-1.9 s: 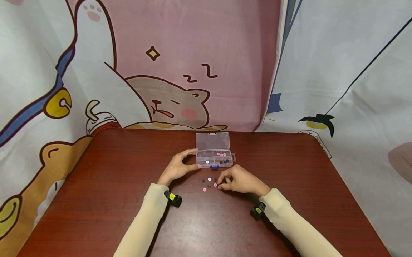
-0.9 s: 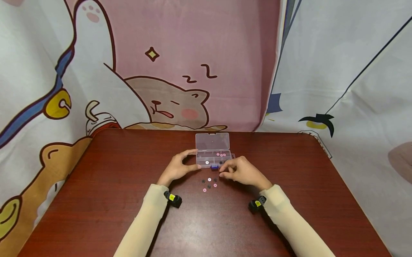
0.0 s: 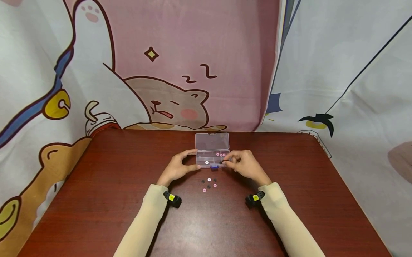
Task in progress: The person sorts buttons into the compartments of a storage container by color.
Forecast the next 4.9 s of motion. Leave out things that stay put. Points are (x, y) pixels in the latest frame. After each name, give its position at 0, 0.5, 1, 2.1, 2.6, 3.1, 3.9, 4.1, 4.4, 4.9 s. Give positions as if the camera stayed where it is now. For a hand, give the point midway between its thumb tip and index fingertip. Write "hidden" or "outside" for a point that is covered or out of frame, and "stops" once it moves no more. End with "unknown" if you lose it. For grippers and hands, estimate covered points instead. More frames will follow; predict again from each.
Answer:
right hand: (228, 162) (228, 159) (228, 158) (223, 169) (221, 175) (220, 180) stops

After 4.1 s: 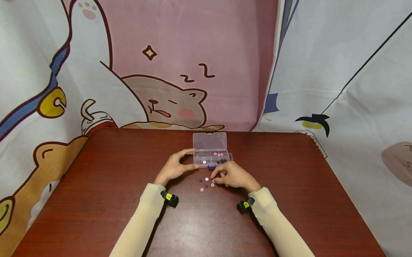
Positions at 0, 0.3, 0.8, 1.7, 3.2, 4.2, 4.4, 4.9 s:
black button: (212, 180) (212, 180) (212, 180) (212, 180) (213, 177) (215, 165) (216, 162) (218, 156)
right hand: (217, 181) (217, 182) (217, 182) (217, 182) (217, 178) (220, 167) (221, 164) (222, 158)

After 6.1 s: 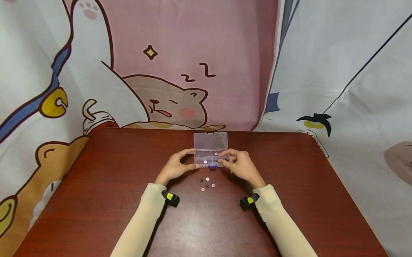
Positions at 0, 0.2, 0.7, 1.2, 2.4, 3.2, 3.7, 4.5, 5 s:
pink button: (213, 186) (213, 186) (213, 186) (213, 186) (213, 185) (212, 185) (212, 185) (213, 182) (213, 176)
right hand: (224, 158) (224, 162) (222, 170) (219, 181) (217, 186) (217, 186) (217, 186) (218, 184) (218, 178)

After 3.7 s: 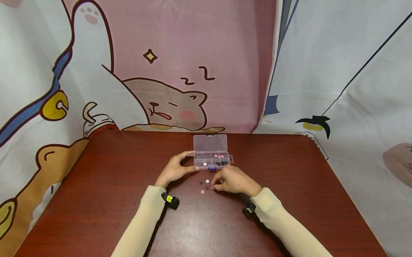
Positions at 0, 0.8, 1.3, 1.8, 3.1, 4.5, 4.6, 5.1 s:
pink button: (212, 187) (212, 184) (213, 178) (212, 170) (212, 154) (210, 157) stops
right hand: (217, 188) (217, 186) (218, 180) (217, 171) (218, 155) (216, 154) (216, 155) (215, 161)

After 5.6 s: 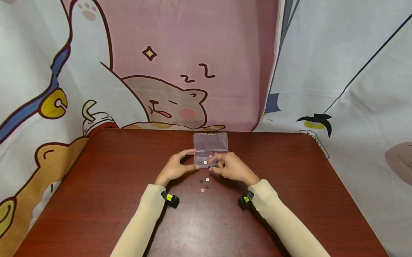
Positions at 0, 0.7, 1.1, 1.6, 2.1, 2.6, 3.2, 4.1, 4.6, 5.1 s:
white button: (207, 180) (207, 180) (208, 180) (208, 180) (208, 180) (207, 177) (207, 171) (208, 161) (208, 157) (206, 166)
right hand: (213, 168) (212, 179) (212, 182) (213, 182) (212, 182) (211, 179) (211, 172) (213, 162) stops

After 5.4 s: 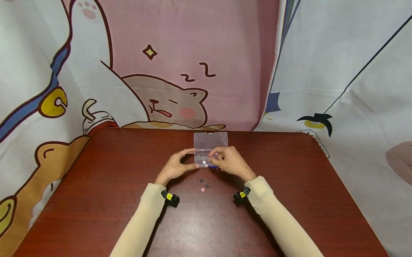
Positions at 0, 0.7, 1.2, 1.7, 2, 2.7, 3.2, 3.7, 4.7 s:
black button: (207, 186) (207, 186) (207, 186) (207, 186) (207, 186) (207, 187) (206, 186) (206, 183) (210, 170)
right hand: (213, 160) (214, 169) (213, 177) (212, 186) (212, 188) (212, 189) (211, 188) (210, 185) (215, 171)

